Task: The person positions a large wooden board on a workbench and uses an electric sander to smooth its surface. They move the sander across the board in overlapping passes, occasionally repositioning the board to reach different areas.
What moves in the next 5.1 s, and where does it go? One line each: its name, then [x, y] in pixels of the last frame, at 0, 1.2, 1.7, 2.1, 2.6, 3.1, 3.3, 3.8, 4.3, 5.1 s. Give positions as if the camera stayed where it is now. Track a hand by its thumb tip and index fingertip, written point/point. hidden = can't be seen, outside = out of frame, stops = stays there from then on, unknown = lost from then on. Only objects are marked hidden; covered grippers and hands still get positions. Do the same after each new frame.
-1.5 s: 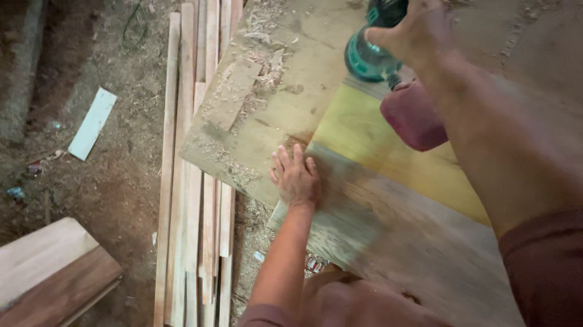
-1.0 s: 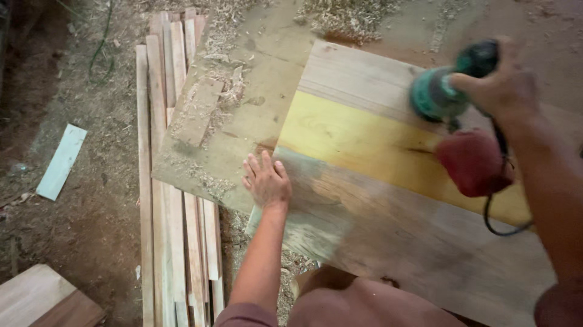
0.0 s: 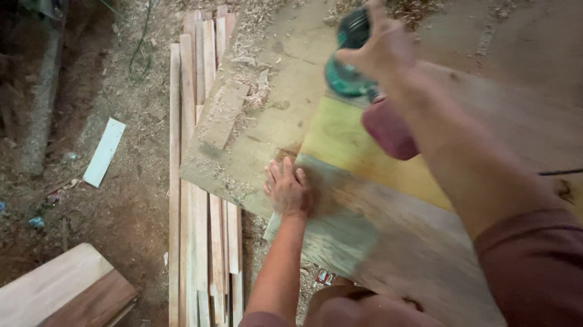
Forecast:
teal electric sander with red dust bag: [352, 62] outside [455, 70] [540, 74] outside [499, 98] [521, 125] outside [529, 146] outside
left hand: [300, 170]/[285, 157] [361, 153]/[342, 126] [341, 149]/[329, 125] [340, 147]/[328, 122] [340, 149]/[328, 124] [336, 146]/[325, 122] [337, 146]/[326, 121] [341, 148]/[329, 124] [341, 148]/[330, 123] [349, 147]/[335, 121]
right hand: [339, 58]/[370, 5] [573, 102]/outside [444, 65]/[500, 18] [529, 69]/outside outside [481, 107]/[551, 58] [501, 132]/[573, 88] outside [510, 154]/[581, 114] outside

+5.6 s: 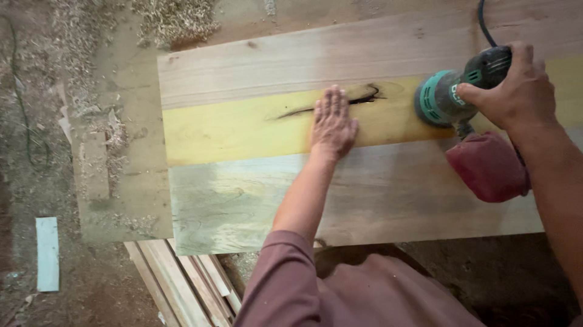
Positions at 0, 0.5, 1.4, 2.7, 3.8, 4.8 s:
teal electric sander with red dust bag: [457, 91] [428, 78] [309, 92] [420, 84] [435, 80] [359, 94]
left hand: [356, 119]/[342, 89] [347, 122]/[339, 95] [214, 178]/[192, 159] [279, 151]/[274, 126] [313, 137]/[300, 116] [230, 151]/[209, 127]
right hand: [463, 92]/[514, 56] [430, 81]/[473, 35] [311, 98]/[320, 41] [417, 85]/[440, 50] [430, 78]/[428, 76] [352, 103]/[376, 47]

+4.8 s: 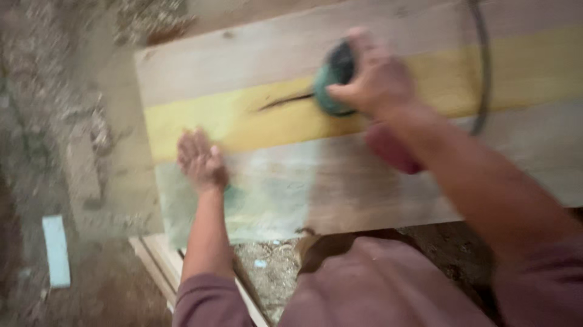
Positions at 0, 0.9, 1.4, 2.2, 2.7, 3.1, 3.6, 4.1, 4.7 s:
teal electric sander with red dust bag: [337, 80] [341, 103] [287, 126] [196, 163] [321, 120] [406, 118] [331, 141] [218, 149] [358, 116]
left hand: [216, 145]/[194, 122] [226, 217]/[205, 203] [237, 236]/[207, 231] [242, 234]/[203, 240] [239, 233]/[200, 240] [232, 237]/[194, 242] [242, 237]/[196, 244] [248, 234]/[201, 240] [244, 232]/[197, 242]
right hand: [330, 90]/[351, 31] [349, 108]/[355, 63] unknown

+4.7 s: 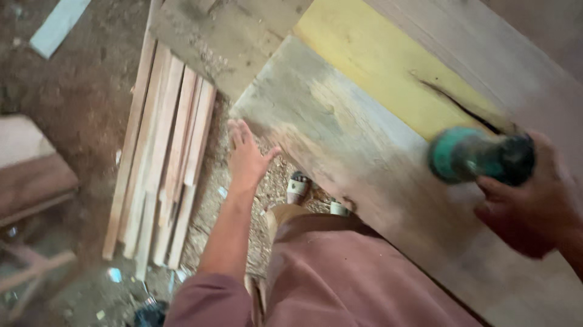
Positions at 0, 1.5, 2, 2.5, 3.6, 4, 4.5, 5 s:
teal electric sander with red dust bag: [477, 156] [343, 50] [494, 170] [529, 226] [282, 53] [268, 75] [256, 91] [339, 128]
left hand: [279, 150]/[237, 120] [312, 161]/[286, 160] [293, 154]/[277, 158] [285, 152]/[271, 152] [256, 224]/[256, 225] [262, 222]/[265, 226] [269, 218]/[273, 218] [274, 174]/[273, 168]
right hand: [492, 183]/[533, 136] [356, 62]/[364, 4] [503, 198]/[537, 150] [528, 261]/[569, 216] [298, 69]/[293, 6] [282, 96]/[277, 33] [271, 110]/[262, 53] [356, 150]/[358, 93]

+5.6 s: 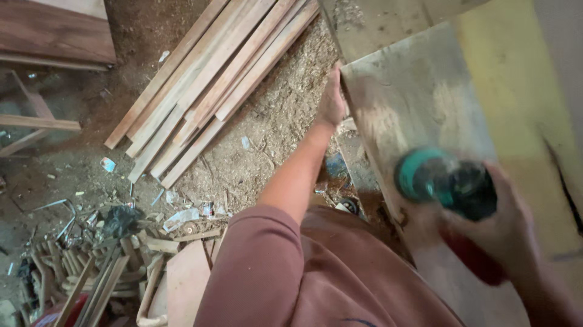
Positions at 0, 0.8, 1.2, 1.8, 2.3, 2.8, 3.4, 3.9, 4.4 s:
teal electric sander with red dust bag: [443, 183] [375, 75] [412, 173] [447, 281] [417, 183] [406, 81] [447, 209] [537, 310] outside
left hand: [334, 64]/[345, 51] [286, 171]/[296, 174] [312, 140]/[324, 144] [349, 128]/[350, 132] [296, 98]/[308, 104] [287, 68]/[298, 69] [431, 223]/[484, 206] [518, 312]/[538, 288] [453, 109]/[471, 97]
right hand: [447, 216]/[485, 164] [376, 98]/[403, 30] [410, 202]/[447, 147] [440, 320]/[481, 277] [407, 223]/[450, 168] [386, 110]/[423, 52] [406, 228]/[441, 201] [497, 290]/outside outside

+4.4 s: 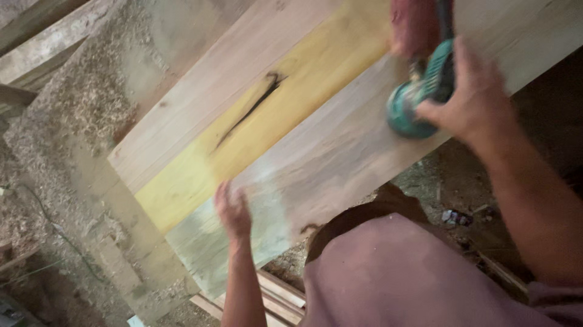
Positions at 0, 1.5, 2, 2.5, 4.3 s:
teal electric sander with red dust bag: [423, 94] [456, 110] [518, 53] outside outside
left hand: [240, 190]/[228, 180] [202, 222]/[186, 218] [244, 214]/[221, 211] [256, 205]/[230, 206] [258, 211]/[232, 213]
right hand: [421, 111]/[461, 38] [454, 130]/[482, 59] unknown

